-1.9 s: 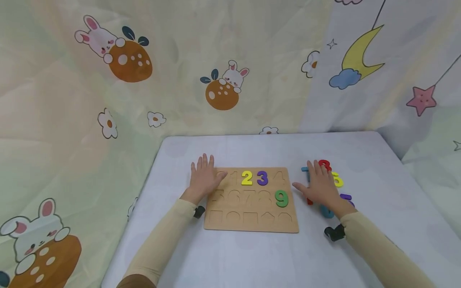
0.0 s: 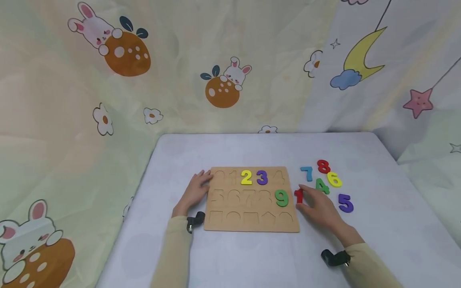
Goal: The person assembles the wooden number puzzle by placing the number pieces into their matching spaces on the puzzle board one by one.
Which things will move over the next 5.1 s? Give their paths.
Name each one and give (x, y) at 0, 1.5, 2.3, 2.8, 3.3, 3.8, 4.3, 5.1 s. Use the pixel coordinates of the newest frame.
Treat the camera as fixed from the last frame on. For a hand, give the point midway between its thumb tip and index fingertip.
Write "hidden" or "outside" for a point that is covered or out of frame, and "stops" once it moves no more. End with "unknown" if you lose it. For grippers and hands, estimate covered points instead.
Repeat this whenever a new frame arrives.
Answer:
red number 1 piece: (299, 196) (257, 180) (243, 180) (237, 179) stops
right hand: (301, 197) (257, 180) (243, 179) (236, 179) (234, 178) (234, 178) (247, 176) (290, 178)

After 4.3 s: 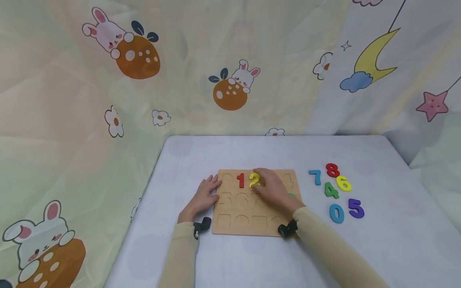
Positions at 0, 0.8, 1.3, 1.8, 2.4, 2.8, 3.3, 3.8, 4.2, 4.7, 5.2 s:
blue number 7 piece: (316, 176) (316, 176) (316, 176) (317, 176) (316, 176) (315, 177) (302, 176) (287, 184) (278, 189) (268, 194) (260, 198)
right hand: (255, 178) (298, 181) (315, 179) (320, 177) (317, 178) (317, 178) (305, 178) (289, 185) (280, 190) (270, 195) (261, 200)

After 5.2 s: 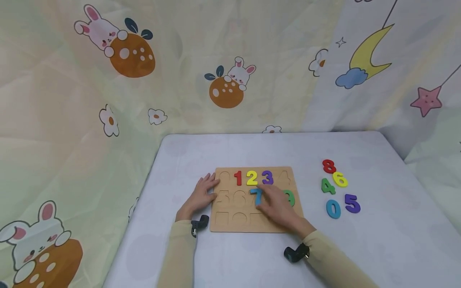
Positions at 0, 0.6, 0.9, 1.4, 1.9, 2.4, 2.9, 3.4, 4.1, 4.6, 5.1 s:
right hand: (258, 197) (256, 198) (256, 199) (264, 194) (277, 191) (294, 189) (311, 184) (324, 173) (337, 170) (335, 169) (333, 166)

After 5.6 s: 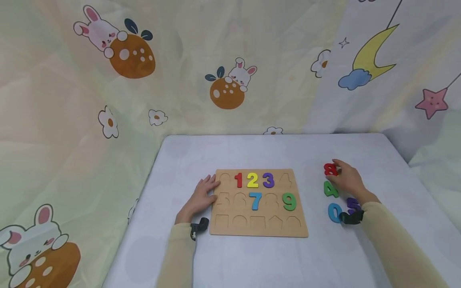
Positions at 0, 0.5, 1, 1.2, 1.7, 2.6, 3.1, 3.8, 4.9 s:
red number 8 piece: (331, 170) (323, 169) (308, 175) (304, 177) (296, 182) (284, 191) (279, 196) (275, 199) (271, 201)
right hand: (333, 169) (325, 169) (309, 174) (306, 176) (298, 181) (284, 190) (278, 194) (273, 200) (270, 201)

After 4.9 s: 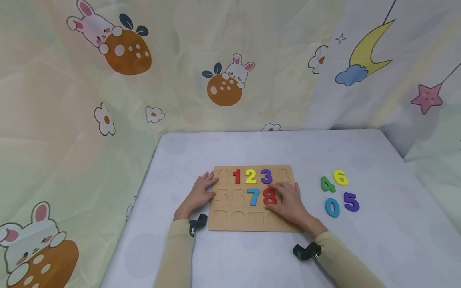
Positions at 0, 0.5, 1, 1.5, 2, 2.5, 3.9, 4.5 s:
green number 4 piece: (328, 184) (328, 184) (328, 184) (328, 184) (328, 185) (322, 184) (316, 185) (314, 184)
right hand: (269, 197) (274, 192) (293, 185) (314, 184) (326, 184) (325, 184) (320, 185) (316, 183)

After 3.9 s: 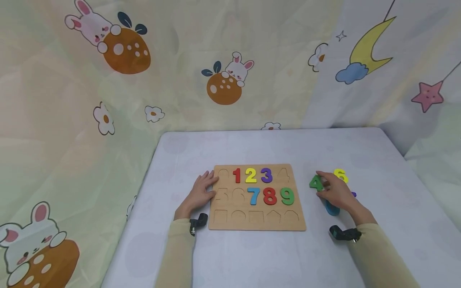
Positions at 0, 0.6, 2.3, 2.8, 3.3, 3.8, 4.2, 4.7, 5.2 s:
green number 4 piece: (316, 183) (314, 183) (289, 175) (287, 174) stops
right hand: (320, 184) (316, 182) (292, 176) (288, 173) (286, 174) (286, 174) (292, 174) (307, 174) (330, 170)

